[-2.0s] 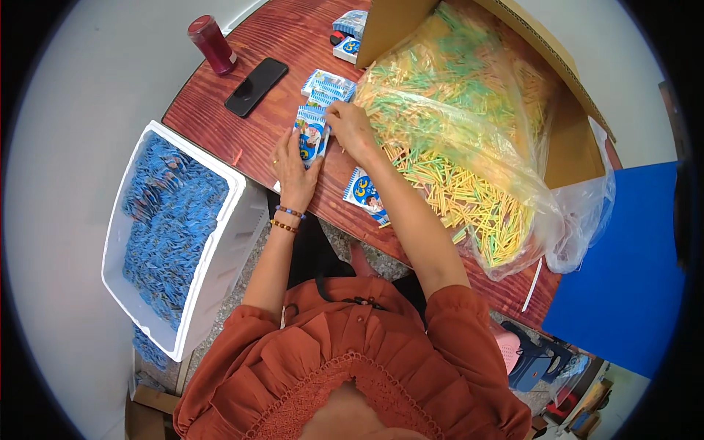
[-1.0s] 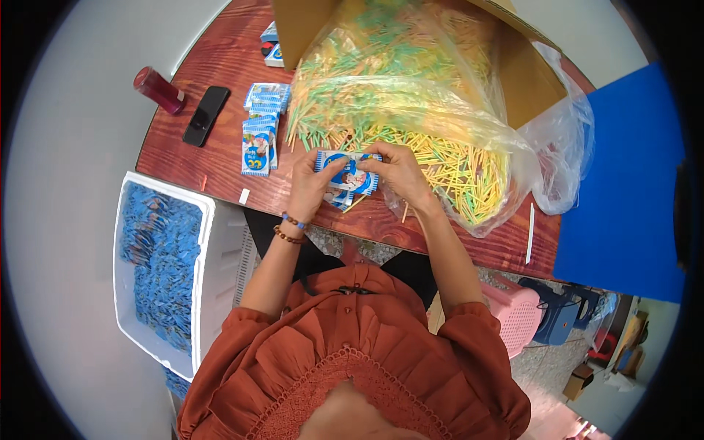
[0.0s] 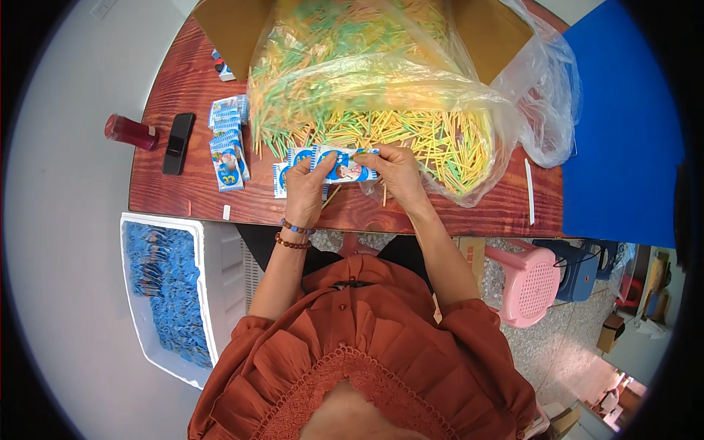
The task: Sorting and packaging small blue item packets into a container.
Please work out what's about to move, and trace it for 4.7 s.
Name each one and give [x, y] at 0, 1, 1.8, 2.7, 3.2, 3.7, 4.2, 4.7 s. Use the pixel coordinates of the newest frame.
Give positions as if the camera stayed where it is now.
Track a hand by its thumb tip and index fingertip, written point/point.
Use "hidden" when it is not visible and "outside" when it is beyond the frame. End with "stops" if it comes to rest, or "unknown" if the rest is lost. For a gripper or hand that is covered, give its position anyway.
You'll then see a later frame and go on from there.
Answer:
blue and white candy packet: [345, 165] [358, 168] [355, 167] [368, 169] [377, 162] [370, 162] [356, 146] [343, 127]
bunch of yellow and green candy sticks: hidden hidden [466, 147] [468, 140] [463, 147] [428, 149] hidden hidden
left hand: [331, 156]/[334, 155] [334, 157]/[342, 161] [333, 158]/[340, 160] [349, 159]/[356, 157] [358, 152]/[369, 156] [353, 152]/[366, 152] [341, 139]/[358, 136] [323, 132]/[337, 120]
right hand: [360, 159]/[357, 159] [459, 144]/[463, 145] [448, 158]/[462, 155] [469, 133]/[463, 125] [468, 143]/[458, 131] [426, 147]/[416, 132] [384, 117]/[370, 102] [377, 107]/[366, 99]

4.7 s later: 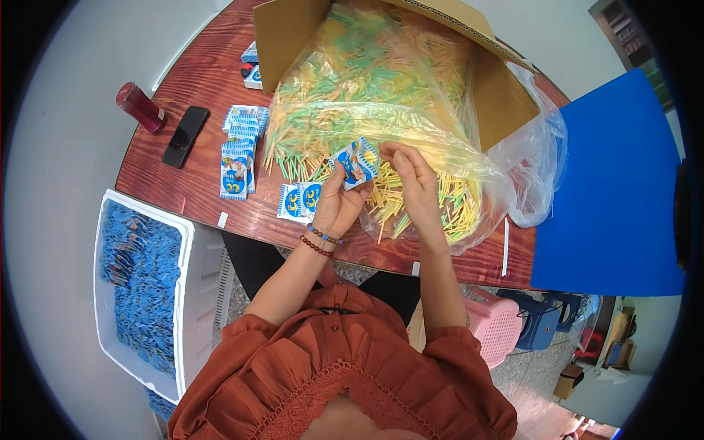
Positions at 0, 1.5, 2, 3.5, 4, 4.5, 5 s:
blue and white candy packet: [355, 164] [236, 182] stops
blue and white candy packet: [312, 198] [329, 182] [349, 204] [358, 206] [361, 173] [369, 115] [340, 146]
large clear plastic bag of candy sticks: [380, 119] [380, 119] [380, 119] [380, 119] [391, 105] [387, 104] [378, 114]
left hand: [337, 164]/[351, 156] [237, 188]/[214, 177] [342, 192]/[341, 192] [343, 187]/[353, 196] [341, 154]/[348, 167] [349, 102]/[356, 110] [321, 135]/[332, 139]
right hand: [398, 155]/[387, 145] [346, 177]/[355, 174] [361, 204]/[361, 203] [376, 223]/[373, 215] [438, 116]/[440, 109] [423, 153]/[424, 151] [389, 185]/[394, 179]

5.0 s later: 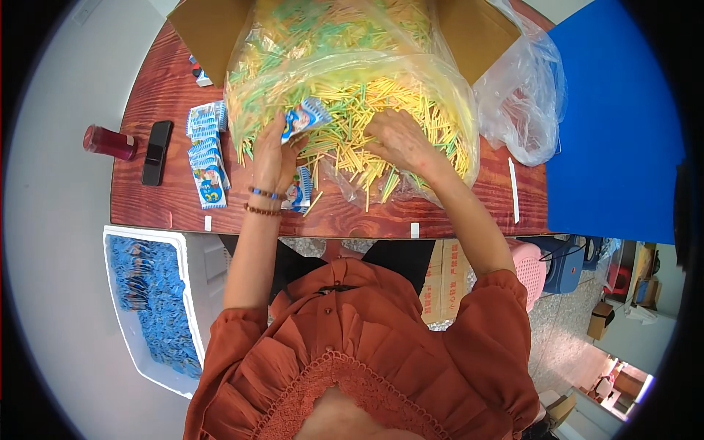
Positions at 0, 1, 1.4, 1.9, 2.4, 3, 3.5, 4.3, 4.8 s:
blue and white candy packet: [300, 119] [294, 159] [300, 159] [302, 159] [306, 161] [302, 162] [309, 160] [337, 158] [344, 157]
bunch of yellow candy sticks: hidden hidden hidden hidden hidden hidden [393, 134] [411, 114] [388, 138]
left hand: [279, 113]/[293, 113] [271, 157]/[283, 154] [278, 157]/[290, 155] [279, 157]/[292, 156] [283, 158]/[295, 156] [281, 156]/[291, 154] [286, 155]/[299, 155] [314, 152]/[329, 153] [324, 147]/[337, 152]
right hand: [368, 146]/[373, 138] [379, 134]/[378, 131] [378, 140]/[375, 134] [384, 140]/[387, 128] [380, 124]/[383, 117] [360, 159]/[371, 141] [382, 127]/[383, 130] [405, 105]/[388, 111] [388, 125]/[378, 122]

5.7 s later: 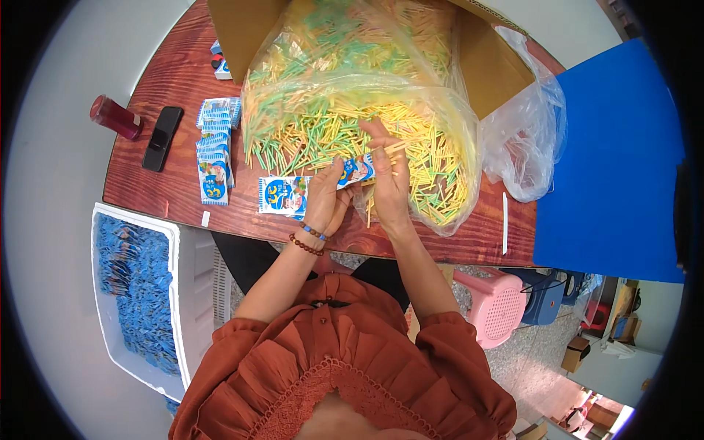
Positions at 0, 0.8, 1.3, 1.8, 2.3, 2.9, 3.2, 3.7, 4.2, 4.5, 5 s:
blue and white candy packet: [353, 170] [340, 149] [315, 155] [324, 158] [321, 158] [317, 152] [316, 152] [307, 145] [294, 150] [277, 150] [245, 176]
single yellow candy stick: hidden hidden [368, 180] [387, 151] [341, 144] [334, 133] [333, 133] hidden hidden hidden hidden
left hand: [337, 157]/[350, 163] [320, 140]/[336, 137] [294, 151]/[307, 144] [302, 152]/[318, 147] [299, 152]/[316, 144] [292, 149]/[308, 140] [292, 148]/[307, 140] [283, 146]/[298, 136] [278, 159]/[282, 150] [266, 159]/[266, 149] [240, 184]/[237, 173]
right hand: [385, 146]/[372, 137] [355, 153]/[366, 114] [374, 182]/[375, 176] [385, 154]/[385, 152] [337, 150]/[338, 146] [328, 140]/[326, 136] [333, 140]/[329, 137] [326, 140]/[330, 123] [303, 144]/[301, 142] [301, 149]/[295, 149] [249, 174]/[247, 170]

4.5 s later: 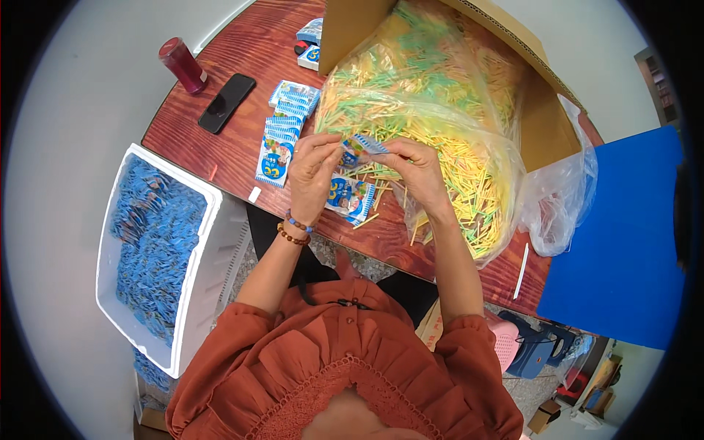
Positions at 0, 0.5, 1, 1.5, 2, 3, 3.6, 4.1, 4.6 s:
blue and white candy packet: [357, 151] [313, 164] [278, 168] stops
blue and white candy packet: [347, 196] [347, 196] [347, 196] [343, 192] [371, 185] [408, 196] [420, 208] [415, 202] [414, 203]
left hand: [345, 155]/[348, 146] [307, 171]/[305, 160] [274, 185]/[258, 165] [280, 185]/[259, 166] [335, 173]/[327, 152] [366, 174]/[371, 181] [373, 186]/[378, 195] [365, 180]/[373, 190] [366, 181]/[374, 190]
right hand: [381, 156]/[374, 155] [321, 164]/[317, 159] [286, 164]/[292, 158] [359, 187]/[368, 181] [373, 170]/[373, 171] [428, 196]/[424, 188] [404, 219]/[402, 207] [464, 213]/[463, 196] [468, 204]/[468, 198]

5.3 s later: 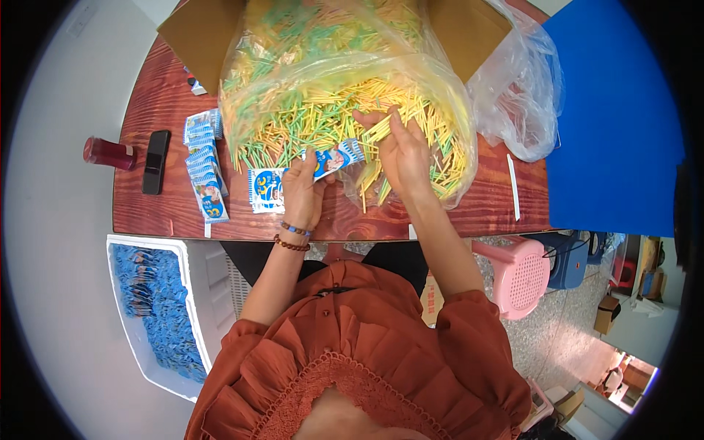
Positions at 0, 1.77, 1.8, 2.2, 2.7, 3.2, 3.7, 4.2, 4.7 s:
blue and white candy packet: [333, 158] [318, 143] [314, 145] [289, 136] [213, 201] [211, 210] stops
blue and white candy packet: [266, 186] [266, 186] [266, 186] [266, 186] [266, 186] [266, 186] [275, 177] [284, 174] [308, 175]
left hand: [309, 152]/[322, 162] [296, 142]/[310, 133] [294, 143]/[307, 133] [273, 147]/[283, 129] [206, 218]/[200, 211] [220, 213]/[201, 209] [218, 209]/[196, 205] [288, 168]/[284, 161] [294, 166]/[295, 161]
right hand: [398, 112]/[383, 109] [357, 114]/[328, 91] [351, 118]/[321, 93] [302, 144]/[301, 129] [216, 189]/[218, 185] [299, 156]/[300, 148] [296, 165]/[302, 162] [306, 168]/[305, 168] [328, 171]/[326, 170]

